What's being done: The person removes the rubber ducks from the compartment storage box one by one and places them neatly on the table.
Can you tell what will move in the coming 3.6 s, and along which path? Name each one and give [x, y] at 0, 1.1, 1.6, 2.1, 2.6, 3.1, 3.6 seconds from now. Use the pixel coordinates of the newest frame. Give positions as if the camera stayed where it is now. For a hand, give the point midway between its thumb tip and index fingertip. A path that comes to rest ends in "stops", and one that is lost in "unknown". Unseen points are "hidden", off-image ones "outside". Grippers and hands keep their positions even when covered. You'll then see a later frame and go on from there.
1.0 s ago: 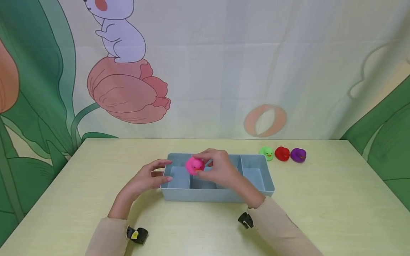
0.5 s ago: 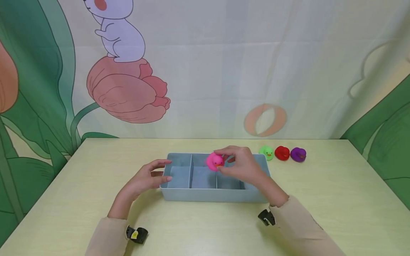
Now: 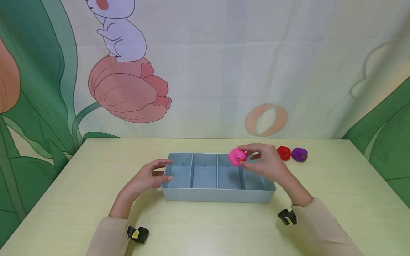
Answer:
pink rubber duck: [238, 157] [289, 147] [308, 145] [316, 148] [317, 153] stops
right hand: [237, 154] [285, 144] [302, 142] [309, 145] [311, 149] [310, 151] [309, 152]

